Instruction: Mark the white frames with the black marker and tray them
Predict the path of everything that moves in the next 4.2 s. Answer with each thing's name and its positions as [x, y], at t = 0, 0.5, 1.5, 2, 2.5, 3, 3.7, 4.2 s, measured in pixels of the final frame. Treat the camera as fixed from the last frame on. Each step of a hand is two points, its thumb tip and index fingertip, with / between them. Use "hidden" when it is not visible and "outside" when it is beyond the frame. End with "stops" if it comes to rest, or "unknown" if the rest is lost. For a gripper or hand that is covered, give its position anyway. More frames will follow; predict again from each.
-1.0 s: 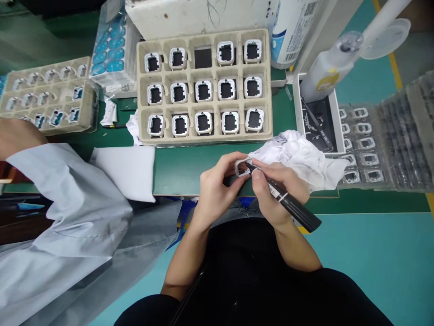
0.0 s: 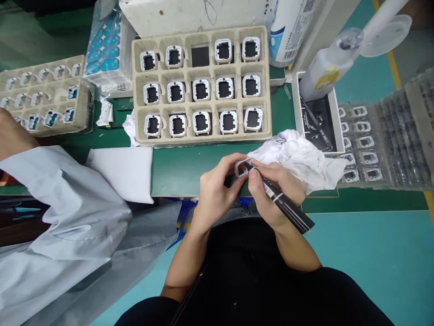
left hand: [245, 173]/[246, 158] [246, 174]/[248, 159] [246, 173]/[248, 158] [257, 177]/[245, 156] [256, 180]/[246, 159] [255, 180]/[247, 160] [255, 178]/[246, 160] [246, 175]/[248, 159]

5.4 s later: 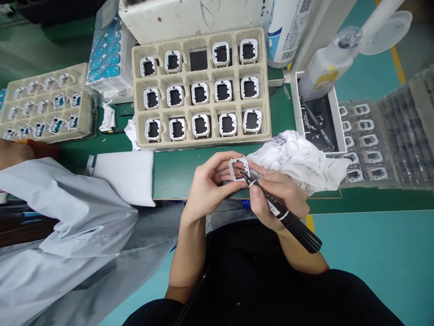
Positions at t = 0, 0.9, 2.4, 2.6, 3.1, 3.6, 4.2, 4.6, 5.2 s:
black marker: [283, 214] [280, 216] [288, 213] [289, 214] [288, 214] [286, 214] [283, 202] [281, 202] [272, 205]
white square frame: [239, 169] [240, 166] hidden [197, 57] stops
white square frame: [221, 53] [221, 53] [223, 51] [222, 98] [226, 160] [234, 160] [243, 169] stops
left hand: [255, 188]/[242, 159] [248, 178]/[243, 149] [219, 67]/[221, 64] [219, 116]/[213, 114] [235, 176]/[223, 159] [238, 168]/[233, 153] [243, 177]/[244, 160] stops
right hand: [250, 186]/[247, 190] [248, 186]/[251, 184] [261, 182]/[266, 183] [259, 183]/[265, 183] [256, 183]/[263, 182] [255, 184]/[263, 182] [249, 176]/[250, 175] [248, 174]/[248, 175] [246, 174]/[243, 175]

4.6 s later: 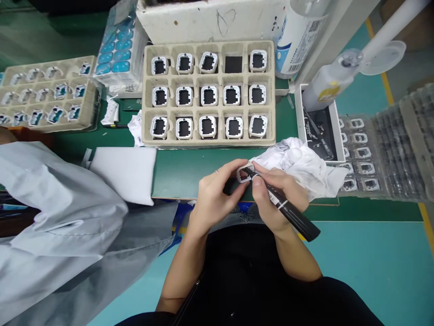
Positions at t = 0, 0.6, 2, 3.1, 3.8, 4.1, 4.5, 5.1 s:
black marker: [285, 206] [276, 208] [287, 202] [285, 202] [288, 206] [289, 208] [290, 211] [298, 223]
white square frame: [245, 173] [246, 173] [244, 174] [246, 177] [244, 176] [245, 175] [243, 175] [214, 84]
left hand: [244, 180]/[248, 163] [243, 179]/[249, 165] [248, 183]/[247, 165] [247, 184]/[249, 166] [254, 190]/[249, 166] [255, 191]/[249, 166] [250, 187]/[246, 165] [227, 102]/[217, 67]
right hand: [252, 177]/[254, 178] [250, 177]/[248, 178] [254, 176]/[253, 177] [254, 174]/[253, 181] [255, 178]/[255, 180] [254, 179]/[256, 182] [255, 183]/[259, 186] [270, 191]/[278, 194]

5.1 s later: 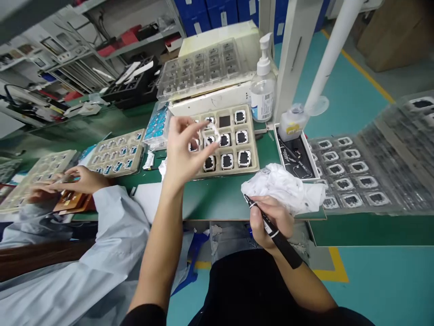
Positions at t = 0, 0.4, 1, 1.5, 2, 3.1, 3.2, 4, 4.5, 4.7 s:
black marker: [273, 232] [273, 234] [273, 231] [272, 232] [273, 230] [261, 220] stops
white square frame: [210, 136] [225, 119] stops
white square frame: [240, 117] [240, 117] [240, 114] [220, 190] [229, 194] [235, 194] stops
left hand: [218, 146]/[210, 127] [225, 123]/[227, 112] [234, 116]/[237, 120] [221, 189]/[216, 185] [238, 202]/[231, 183] [241, 202]/[236, 187] stops
right hand: [252, 207]/[254, 208] [254, 207]/[254, 208] [254, 204]/[253, 208] [252, 204]/[252, 205] [252, 205]/[255, 205] [239, 200]/[237, 199] stops

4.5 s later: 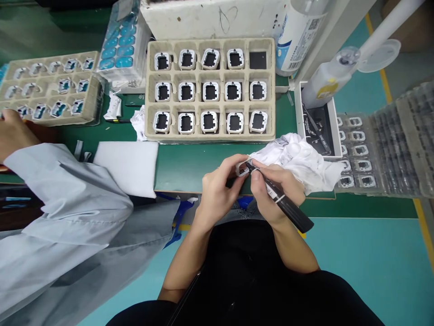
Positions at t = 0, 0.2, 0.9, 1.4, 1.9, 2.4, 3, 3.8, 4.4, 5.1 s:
black marker: [280, 197] [278, 199] [276, 199] [277, 199] [280, 199] [281, 197] [280, 195] [283, 199] [285, 198] [284, 208]
left hand: [243, 173]/[248, 159] [244, 173]/[247, 159] [245, 173]/[247, 159] [246, 173]/[248, 160] [247, 174]/[247, 160] [255, 176]/[246, 157] [254, 176]/[247, 160] [248, 176]/[251, 162] [257, 180]/[246, 158] [254, 181]/[244, 160]

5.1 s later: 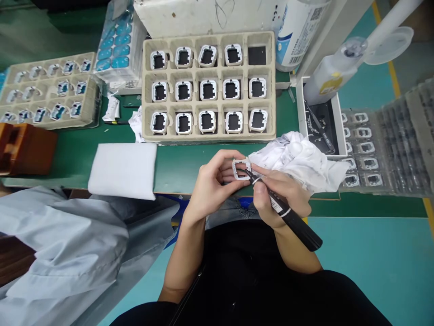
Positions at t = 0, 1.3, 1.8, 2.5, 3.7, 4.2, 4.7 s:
black marker: [285, 211] [303, 222] [303, 221] [299, 220] [292, 214] [288, 210] [290, 213]
white square frame: [207, 55] [207, 55] [208, 49] [208, 35] hidden outside outside
white square frame: [233, 54] [233, 54] [233, 54] [238, 36] hidden outside outside
white square frame: [241, 168] [238, 131] [264, 51] [271, 26] hidden outside outside
beige compartment tray: [208, 88] [208, 88] [208, 88] [208, 80] hidden outside outside
left hand: [255, 182]/[244, 161] [251, 143]/[243, 120] [249, 65]/[250, 48] [192, 123]/[188, 131] unknown
right hand: [254, 180]/[254, 180] [279, 193]/[290, 191] [282, 189]/[285, 190] [277, 186]/[280, 187] [271, 181]/[272, 186] stops

